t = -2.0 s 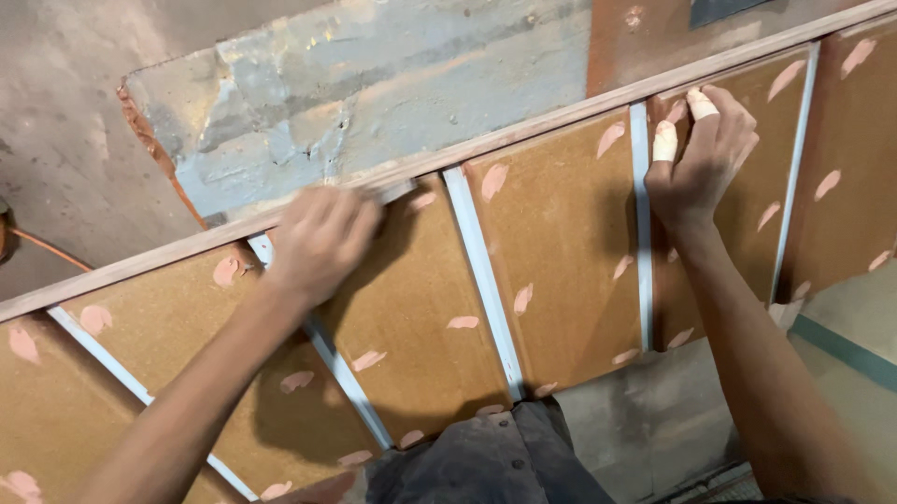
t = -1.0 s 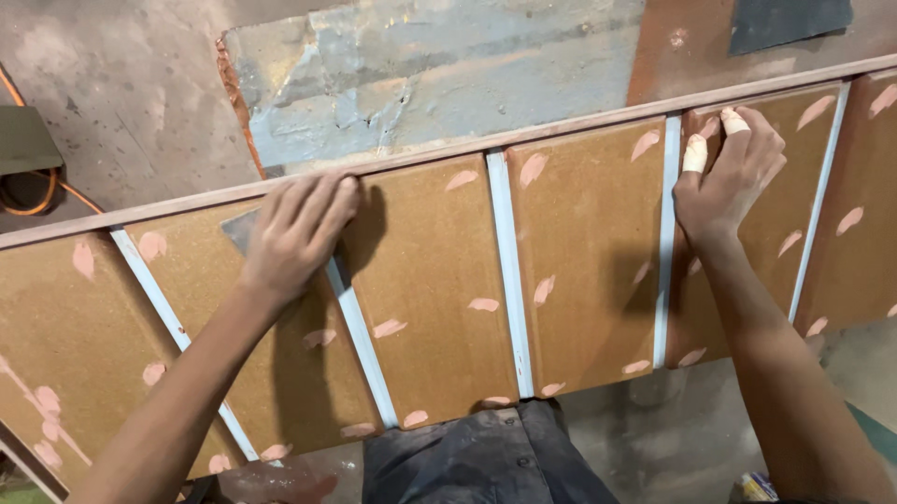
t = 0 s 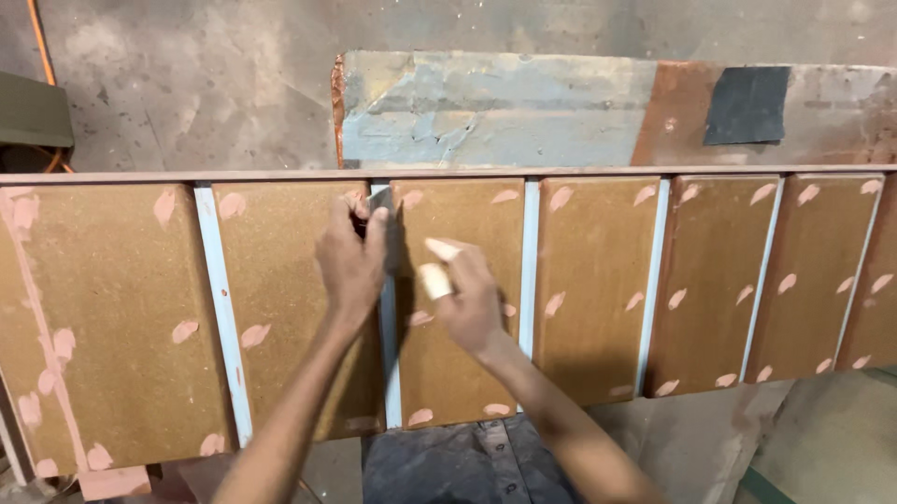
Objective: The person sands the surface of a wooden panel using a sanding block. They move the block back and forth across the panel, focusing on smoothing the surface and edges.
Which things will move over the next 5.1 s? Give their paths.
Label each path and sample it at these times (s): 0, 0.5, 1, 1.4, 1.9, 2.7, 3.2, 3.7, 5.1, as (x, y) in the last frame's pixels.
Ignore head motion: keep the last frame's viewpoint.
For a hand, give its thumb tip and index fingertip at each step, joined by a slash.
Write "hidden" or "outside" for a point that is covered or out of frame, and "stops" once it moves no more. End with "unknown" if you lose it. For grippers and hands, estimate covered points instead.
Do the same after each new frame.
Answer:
folded grey sandpaper block: (377, 204) (417, 203) (419, 198) (404, 192) (429, 201) (418, 196) (437, 193) (520, 198) (248, 166)
left hand: (380, 217)/(367, 216) (364, 207)/(370, 207) (331, 191)/(307, 167) (329, 186)/(305, 161) (334, 186)/(309, 159) (338, 188)/(314, 161) (341, 187)/(313, 159) (324, 188)/(300, 160) (114, 186)/(83, 153)
right hand: (438, 270)/(440, 243) (415, 231)/(402, 201) (384, 227)/(396, 190) (385, 220)/(384, 187) (424, 223)/(405, 191) (414, 221)/(393, 205) (438, 208)/(426, 195) (509, 208)/(499, 193) (242, 176)/(228, 163)

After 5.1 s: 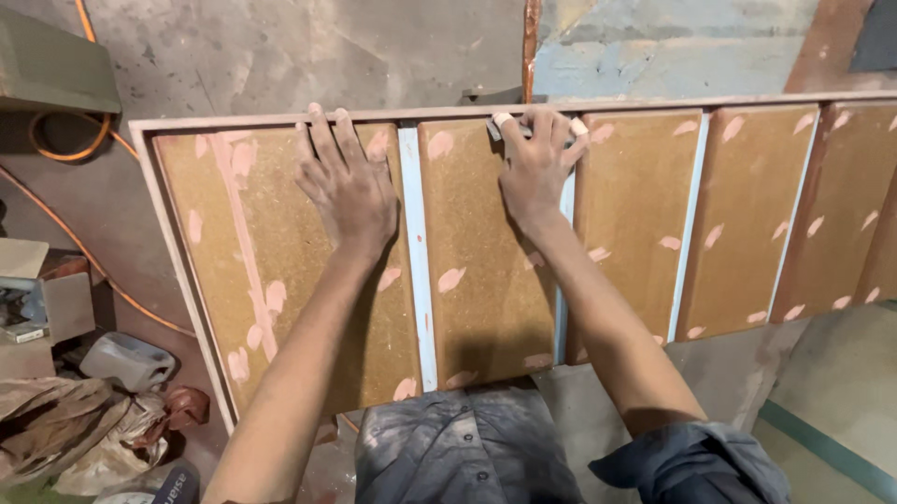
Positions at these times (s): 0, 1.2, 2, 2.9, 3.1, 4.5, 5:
folded grey sandpaper block: (519, 130) (452, 146) (482, 145) (563, 135) (485, 132) (571, 197) (388, 205)
left hand: (375, 148)/(340, 111) (376, 154)/(343, 116) (371, 151)/(337, 115) (371, 152)/(338, 116) (371, 154)/(341, 118) (380, 185)/(344, 142) (381, 257)/(362, 210)
right hand: (506, 141)/(496, 127) (458, 161)/(447, 136) (481, 171)/(468, 139) (555, 149)/(550, 128) (489, 145)/(489, 133) (590, 180)/(581, 174) (402, 208)/(389, 181)

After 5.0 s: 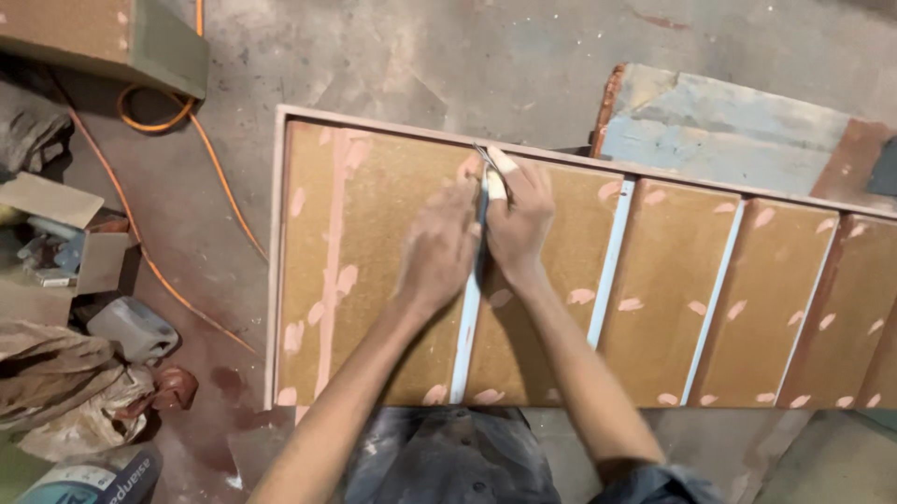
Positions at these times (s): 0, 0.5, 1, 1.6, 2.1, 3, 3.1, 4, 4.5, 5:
folded grey sandpaper block: (484, 176) (421, 141) (430, 126) (396, 121) (404, 114) (508, 135) (438, 138) (497, 146) (508, 293) (487, 252)
left hand: (465, 220)/(459, 178) (337, 196)/(308, 164) (333, 189)/(309, 161) (335, 189)/(308, 161) (340, 190)/(308, 160) (346, 192)/(314, 161) (344, 193)/(311, 161) (348, 197)/(317, 164) (504, 298)/(502, 281) (433, 205)/(417, 159)
right hand: (494, 182)/(491, 156) (407, 154)/(407, 130) (409, 149)/(403, 118) (395, 140)/(392, 119) (402, 120)/(405, 114) (486, 148)/(497, 141) (444, 149)/(449, 135) (496, 164)/(497, 155) (523, 290)/(520, 267) (475, 268)/(485, 237)

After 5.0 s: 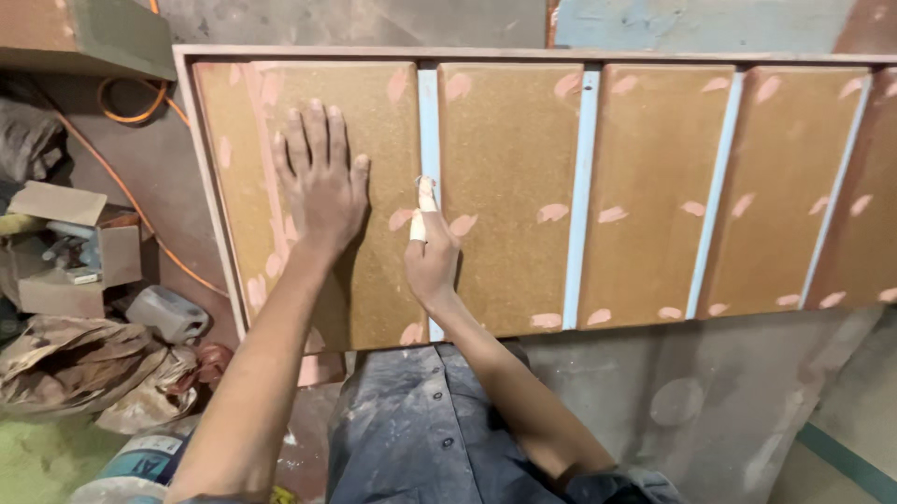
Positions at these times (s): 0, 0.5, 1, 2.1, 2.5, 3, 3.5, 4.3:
folded grey sandpaper block: (426, 199) (448, 192) (460, 155) (488, 283) (496, 302) (492, 353) (506, 310) hidden
left hand: (362, 160)/(331, 112) (378, 155)/(353, 108) (394, 153)/(371, 107) (428, 146)/(411, 114) (426, 153)/(408, 116) unknown
right hand: (418, 218)/(419, 182) (442, 193)/(451, 156) (464, 160)/(467, 133) (487, 309)/(498, 271) (495, 322)/(503, 292) (499, 362)/(505, 332) (508, 317)/(516, 294) (501, 137)/(510, 86)

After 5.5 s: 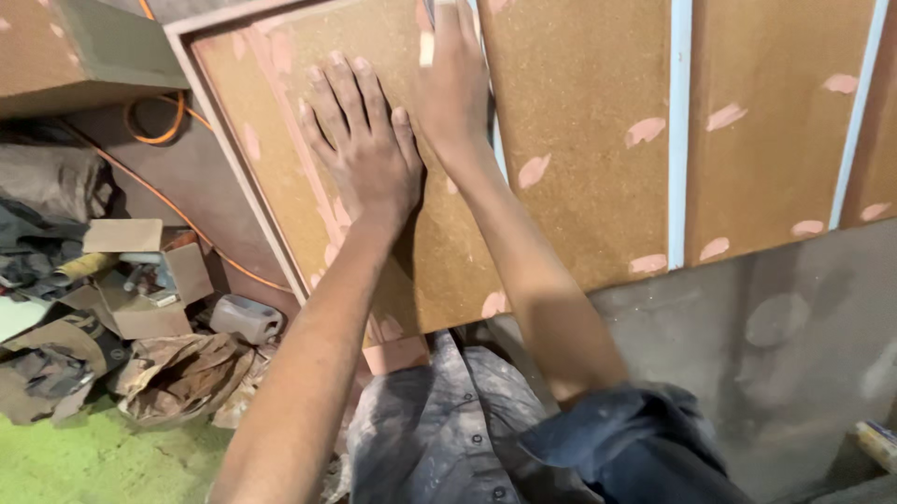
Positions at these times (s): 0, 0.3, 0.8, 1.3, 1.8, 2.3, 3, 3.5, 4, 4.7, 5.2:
folded grey sandpaper block: (428, 14) (473, 23) (472, 166) (465, 146) (477, 171) (487, 170) (514, 365) (504, 362) (484, 230) (475, 131) (483, 135)
left hand: (400, 112)/(358, 61) (394, 114)/(354, 64) (390, 114)/(357, 66) (396, 124)/(377, 78) (457, 164)/(472, 121) (462, 169)/(482, 144) (459, 187)/(474, 150) (489, 381)/(521, 350) (476, 281)/(512, 246) (484, 209)/(529, 181) (483, 185)/(527, 161)
right hand: (432, 61)/outside (483, 55)/(464, 8) (450, 206)/(477, 159) (443, 211)/(457, 167) (455, 241)/(475, 187) (456, 233)/(483, 188) (532, 403)/(533, 359) (538, 383)/(545, 364) (618, 329)/(610, 316) (619, 240)/(645, 220) (619, 233)/(648, 213)

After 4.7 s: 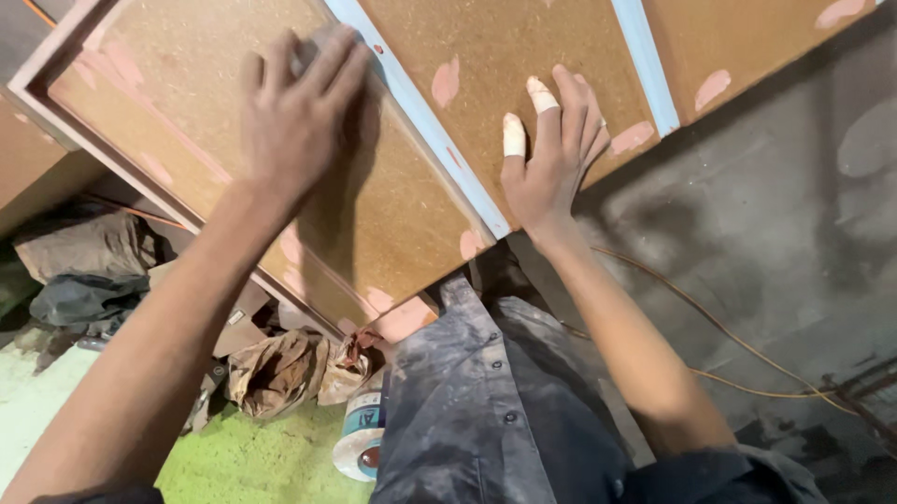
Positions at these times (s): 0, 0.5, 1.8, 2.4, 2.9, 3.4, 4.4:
folded grey sandpaper block: (317, 50) (324, 52) outside outside (393, 112) (313, 117) (337, 277)
left hand: (372, 134)/(402, 86) (353, 108)/(385, 64) outside outside (372, 147)/(395, 93) (325, 151)/(329, 85) (344, 287)/(298, 264)
right hand: (517, 120)/(538, 86) (513, 112)/(538, 76) (521, 105)/(548, 63) (446, 66)/(467, 21) (451, 62)/(464, 21) (486, 189)/(488, 167) (450, 331)/(437, 314)

